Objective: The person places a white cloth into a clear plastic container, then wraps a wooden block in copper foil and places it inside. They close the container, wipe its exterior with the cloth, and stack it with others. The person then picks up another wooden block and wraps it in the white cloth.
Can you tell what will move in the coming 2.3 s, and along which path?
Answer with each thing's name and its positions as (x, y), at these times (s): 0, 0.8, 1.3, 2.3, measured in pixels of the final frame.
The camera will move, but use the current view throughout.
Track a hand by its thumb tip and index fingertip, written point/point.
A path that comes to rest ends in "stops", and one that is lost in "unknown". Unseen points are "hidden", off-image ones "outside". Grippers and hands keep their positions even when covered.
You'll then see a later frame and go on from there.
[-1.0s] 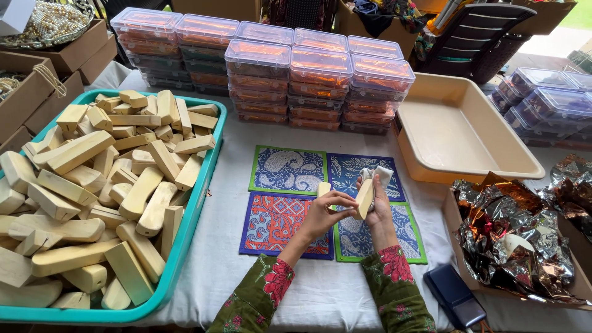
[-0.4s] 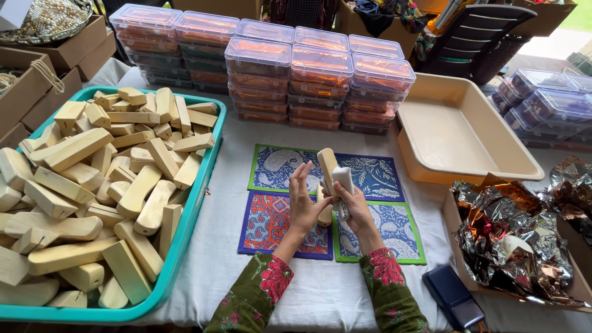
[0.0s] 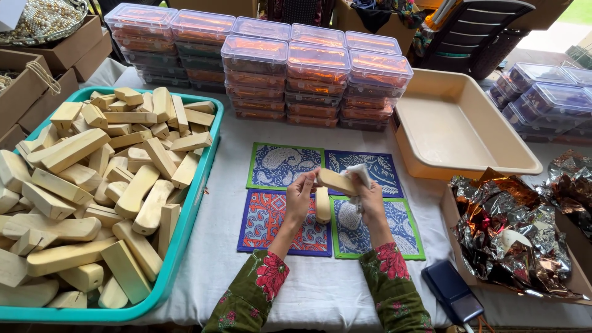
pale wooden block: (337, 181) (341, 166) (328, 191) (330, 196)
pale wooden block: (322, 204) (322, 204) (307, 180) (351, 187)
white cloth: (358, 176) (350, 177) (344, 183) (365, 171)
left hand: (317, 178)/(320, 170) (342, 208)/(316, 170) (317, 185)/(291, 165) (351, 210)/(328, 169)
right hand: (355, 176)/(350, 175) (344, 179)/(342, 172) (344, 185)/(343, 177) (364, 173)/(348, 169)

